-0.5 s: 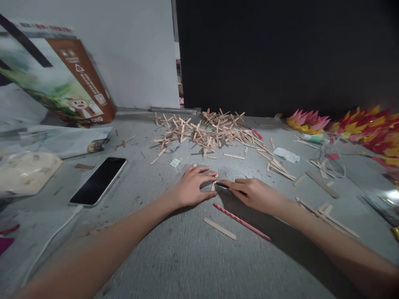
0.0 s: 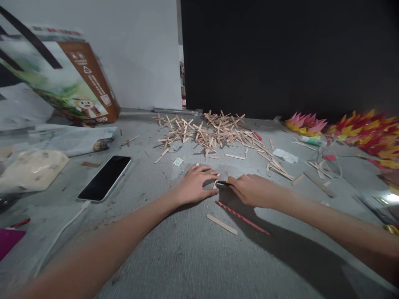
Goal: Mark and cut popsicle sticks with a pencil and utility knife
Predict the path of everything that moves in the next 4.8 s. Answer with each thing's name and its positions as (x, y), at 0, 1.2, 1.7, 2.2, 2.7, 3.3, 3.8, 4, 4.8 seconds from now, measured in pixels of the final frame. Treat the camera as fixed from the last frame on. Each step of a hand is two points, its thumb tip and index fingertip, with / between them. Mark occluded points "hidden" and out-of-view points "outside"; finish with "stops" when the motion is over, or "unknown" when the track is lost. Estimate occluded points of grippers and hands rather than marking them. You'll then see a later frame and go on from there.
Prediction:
yellow and black utility knife: (228, 184) (221, 180) (226, 183) (227, 182) (226, 182) (227, 182) (228, 181) (229, 181) (224, 180)
right hand: (233, 187)/(233, 187) (226, 182)/(231, 186) (228, 188)/(229, 186) stops

